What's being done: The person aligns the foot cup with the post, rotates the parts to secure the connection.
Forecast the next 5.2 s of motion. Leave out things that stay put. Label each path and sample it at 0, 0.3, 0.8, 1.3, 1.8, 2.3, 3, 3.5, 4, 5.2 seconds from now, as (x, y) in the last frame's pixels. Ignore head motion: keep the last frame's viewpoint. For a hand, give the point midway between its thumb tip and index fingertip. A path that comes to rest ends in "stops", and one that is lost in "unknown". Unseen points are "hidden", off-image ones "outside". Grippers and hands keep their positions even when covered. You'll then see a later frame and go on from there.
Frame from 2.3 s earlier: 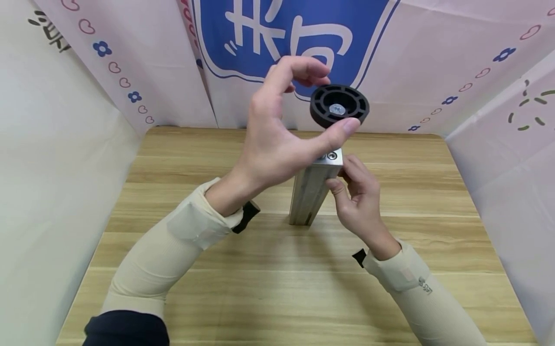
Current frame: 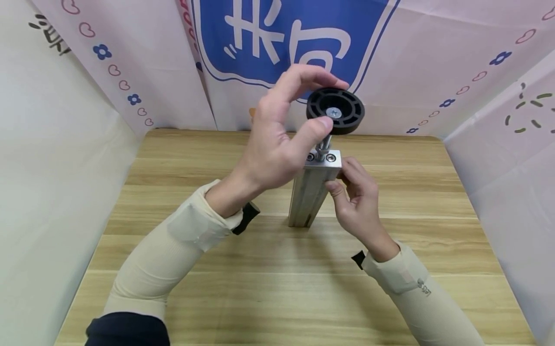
left hand: (323, 100) (328, 100) (331, 101) (327, 101) (322, 98) (334, 99) (328, 102) (324, 98) (334, 100) (323, 98)

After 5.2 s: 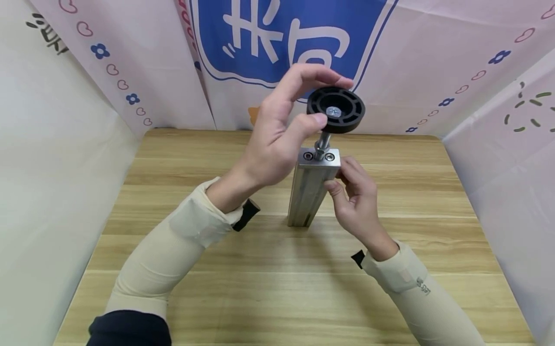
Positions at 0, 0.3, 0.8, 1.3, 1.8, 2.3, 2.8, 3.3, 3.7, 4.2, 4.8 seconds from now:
left hand: (321, 97) (327, 98) (328, 100) (324, 103) (322, 100) (333, 105) (331, 104) (326, 105) (324, 98) (330, 101) (325, 102)

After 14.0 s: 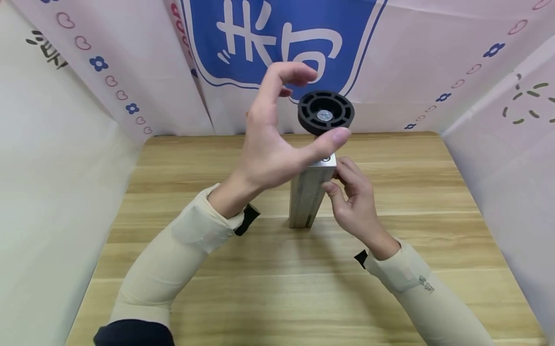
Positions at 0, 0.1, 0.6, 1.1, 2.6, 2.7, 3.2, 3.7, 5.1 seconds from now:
left hand: (320, 104) (322, 104) (317, 109) (307, 107) (317, 107) (315, 107) (310, 103) (316, 107) (318, 104)

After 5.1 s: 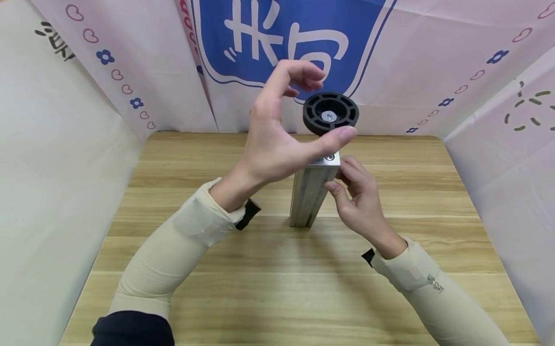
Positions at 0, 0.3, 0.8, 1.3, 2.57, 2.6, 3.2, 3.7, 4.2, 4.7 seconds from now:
left hand: (327, 104) (326, 104) (319, 104) (327, 103) (321, 104) (322, 104) (327, 105) (319, 105) (317, 94) (322, 93)

